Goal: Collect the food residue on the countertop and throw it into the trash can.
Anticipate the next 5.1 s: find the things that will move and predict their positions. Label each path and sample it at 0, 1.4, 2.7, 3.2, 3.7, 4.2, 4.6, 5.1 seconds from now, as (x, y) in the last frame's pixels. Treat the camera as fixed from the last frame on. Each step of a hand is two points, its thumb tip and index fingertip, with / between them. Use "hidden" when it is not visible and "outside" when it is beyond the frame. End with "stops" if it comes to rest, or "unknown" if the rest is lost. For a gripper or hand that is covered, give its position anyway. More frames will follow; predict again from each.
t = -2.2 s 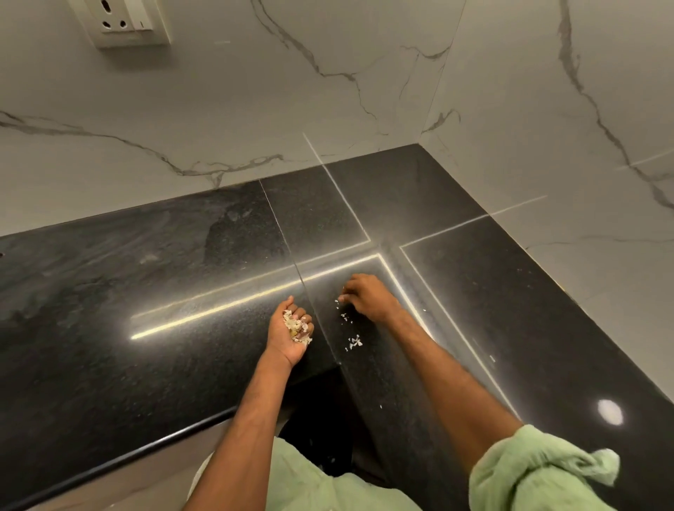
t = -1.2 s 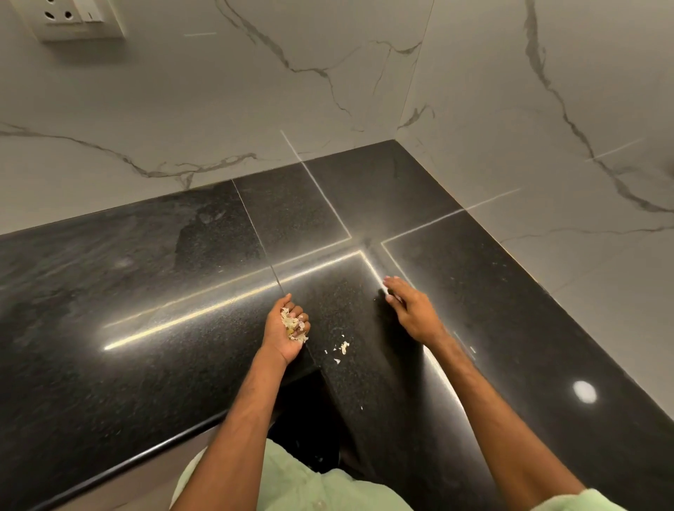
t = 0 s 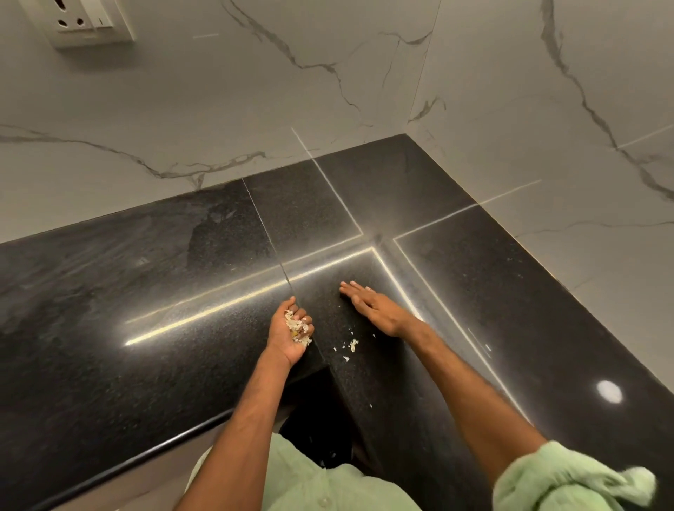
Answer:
handful of pale food scraps: (298, 329) (300, 332) (304, 332) (303, 334) (311, 327) (318, 326) (311, 324) (306, 323)
small cluster of white food crumbs: (351, 346) (351, 346) (351, 346) (348, 344) (349, 341) (349, 341) (349, 341) (337, 347)
left hand: (298, 299)/(290, 315) (301, 303)/(292, 320) (305, 302)/(295, 320) (304, 304)/(294, 323) (310, 299)/(304, 315) (319, 298)/(332, 301) (312, 295)/(306, 311) (306, 294)/(297, 312)
right hand: (352, 298)/(342, 288) (358, 346)/(374, 320) (366, 343)/(365, 320) (343, 348)/(371, 318) (341, 312)/(345, 314) (323, 317)/(306, 309) (347, 304)/(339, 299) (355, 359)/(341, 342)

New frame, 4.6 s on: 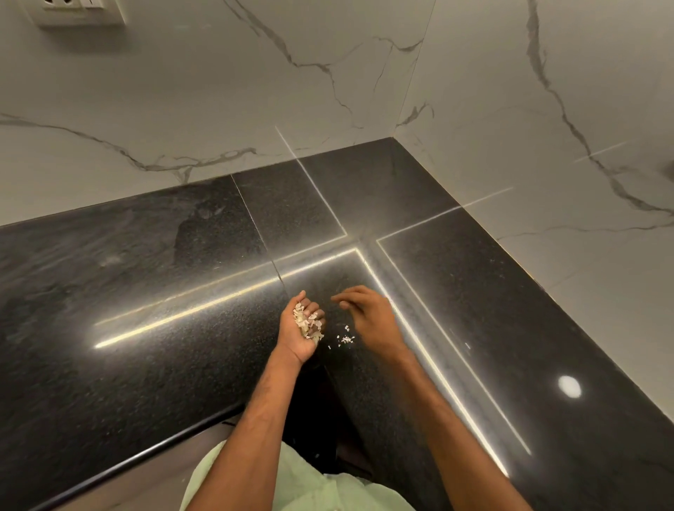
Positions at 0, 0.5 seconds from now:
right hand: (344, 302)/(335, 297) (349, 356)/(336, 340)

